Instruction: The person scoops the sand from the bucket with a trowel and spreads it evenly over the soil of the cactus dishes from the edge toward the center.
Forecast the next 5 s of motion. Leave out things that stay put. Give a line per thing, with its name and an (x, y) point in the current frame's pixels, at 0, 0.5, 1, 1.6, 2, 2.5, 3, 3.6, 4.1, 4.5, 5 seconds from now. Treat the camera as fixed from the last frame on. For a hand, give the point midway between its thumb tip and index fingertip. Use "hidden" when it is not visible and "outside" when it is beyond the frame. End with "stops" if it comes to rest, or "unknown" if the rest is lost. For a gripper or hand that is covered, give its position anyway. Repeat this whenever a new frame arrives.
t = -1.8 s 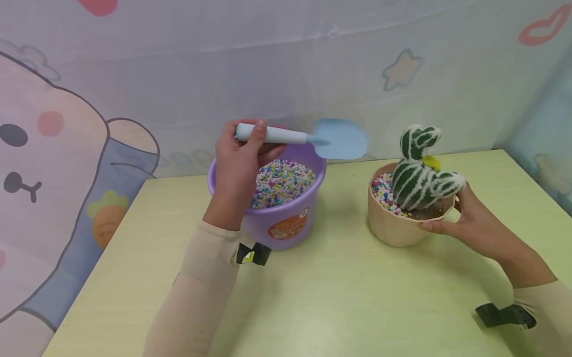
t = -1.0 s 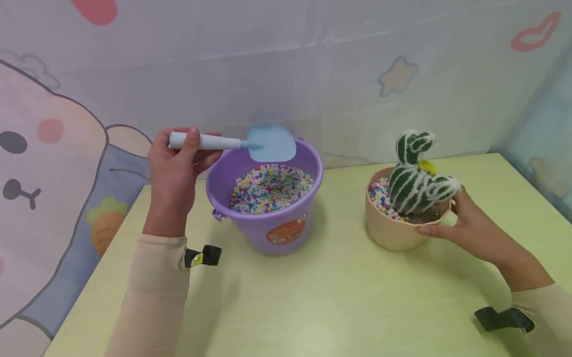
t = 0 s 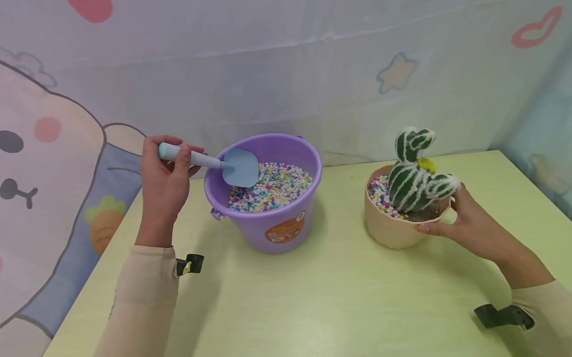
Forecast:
light blue trowel: (214, 163) (214, 164) (212, 170) (216, 174) (215, 174) (216, 175) (219, 176) (221, 178) stops
left hand: (190, 146) (192, 146) (192, 148) (196, 152) (197, 152) (199, 151) (205, 150) (209, 155) (208, 159) stops

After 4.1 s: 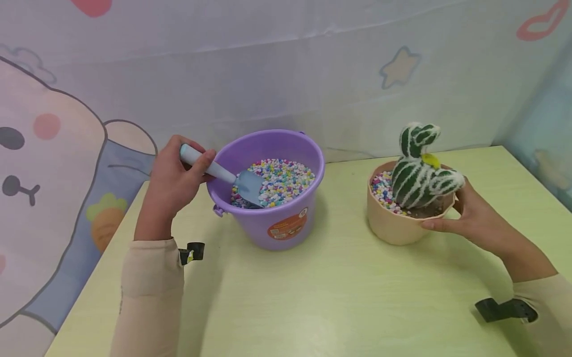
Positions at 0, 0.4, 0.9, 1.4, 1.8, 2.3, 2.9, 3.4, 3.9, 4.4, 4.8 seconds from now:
light blue trowel: (224, 176) (226, 175) (226, 176) (228, 176) (235, 176) (234, 176) (239, 175) stops
left hand: (211, 157) (212, 155) (211, 158) (213, 155) (220, 155) (220, 160) (223, 154) (225, 160) stops

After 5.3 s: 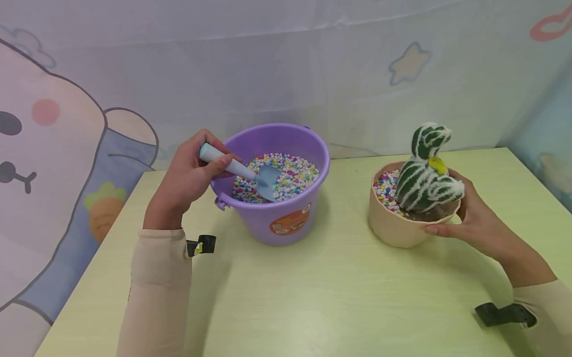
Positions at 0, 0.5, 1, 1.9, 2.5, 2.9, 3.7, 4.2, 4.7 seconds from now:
left hand: (230, 158) (230, 156) (230, 153) (231, 159) (231, 156) (232, 154) (231, 155) (225, 150) (216, 148)

